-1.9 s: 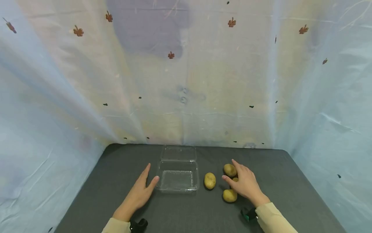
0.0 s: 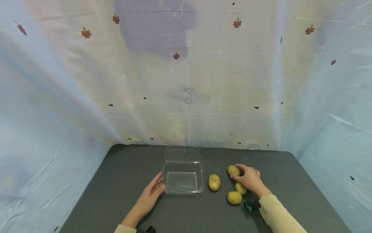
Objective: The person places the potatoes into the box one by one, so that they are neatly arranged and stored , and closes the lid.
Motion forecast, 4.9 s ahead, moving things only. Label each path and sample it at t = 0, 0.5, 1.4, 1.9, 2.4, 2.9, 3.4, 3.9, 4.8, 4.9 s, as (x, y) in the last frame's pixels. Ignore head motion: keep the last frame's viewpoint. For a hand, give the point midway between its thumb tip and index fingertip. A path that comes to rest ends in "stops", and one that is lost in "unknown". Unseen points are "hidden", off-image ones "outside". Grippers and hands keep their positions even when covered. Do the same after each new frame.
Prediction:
round brownish-yellow potato: (234, 172) (233, 171) (203, 167) (186, 171) (179, 175) (178, 177) (178, 179) (177, 178) (172, 175) (172, 175)
right hand: (231, 171) (230, 170) (199, 168) (182, 171) (175, 174) (174, 177) (175, 179) (175, 179) (171, 176) (171, 176)

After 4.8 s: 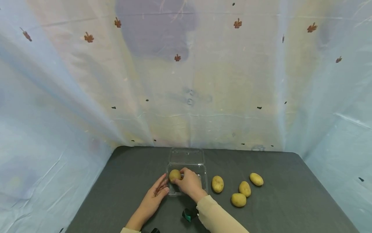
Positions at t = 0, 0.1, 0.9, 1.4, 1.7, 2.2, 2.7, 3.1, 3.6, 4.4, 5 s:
plump yellow potato: (217, 184) (217, 184) (217, 184) (217, 184) (217, 184) (217, 184) (217, 184) (216, 184) (216, 183) (218, 172) (199, 172)
right hand: (174, 177) (174, 177) (193, 170) (208, 174) (214, 177) (215, 182) (215, 184) (213, 184) (212, 184) (214, 173) (195, 174)

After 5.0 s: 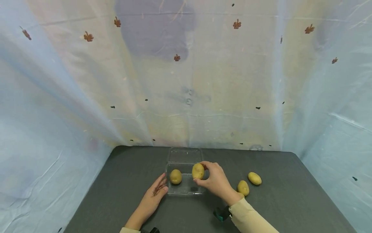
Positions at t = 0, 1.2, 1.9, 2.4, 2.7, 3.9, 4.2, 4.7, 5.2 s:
plump yellow potato: (198, 172) (185, 177) stops
right hand: (194, 173) (181, 177) (181, 178) (185, 181) (184, 180) (209, 172) (222, 174) (236, 178) (240, 183)

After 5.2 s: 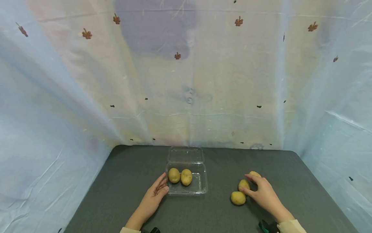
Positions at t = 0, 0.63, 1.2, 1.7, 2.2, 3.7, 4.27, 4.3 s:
small tapered yellow potato: (244, 187) (244, 187) (244, 187) (244, 187) (241, 179) (198, 175) stops
right hand: (241, 182) (241, 186) (241, 188) (241, 188) (237, 178) (194, 174) stops

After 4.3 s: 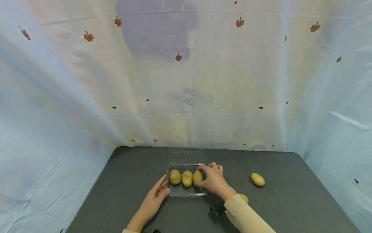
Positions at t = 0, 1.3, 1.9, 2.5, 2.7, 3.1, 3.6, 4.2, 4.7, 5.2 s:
oval yellow potato: (243, 198) (243, 198) (243, 198) (240, 201) (240, 201) (242, 201) (241, 201) (240, 201) (239, 199) (239, 191)
right hand: (193, 177) (205, 174) (234, 186) (237, 194) (237, 195) (238, 198) (237, 199) (237, 200) (238, 197) (238, 191)

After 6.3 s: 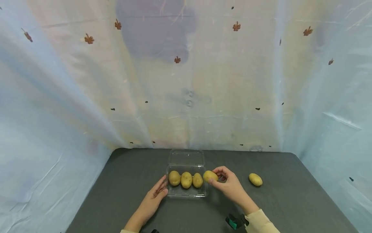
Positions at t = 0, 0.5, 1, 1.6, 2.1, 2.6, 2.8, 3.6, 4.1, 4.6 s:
oval yellow potato: (210, 177) (193, 179) (183, 183) (177, 187) (176, 190) stops
right hand: (208, 177) (190, 179) (178, 183) (173, 187) (172, 191) (172, 190) (172, 190) (189, 176) (208, 175) (228, 174)

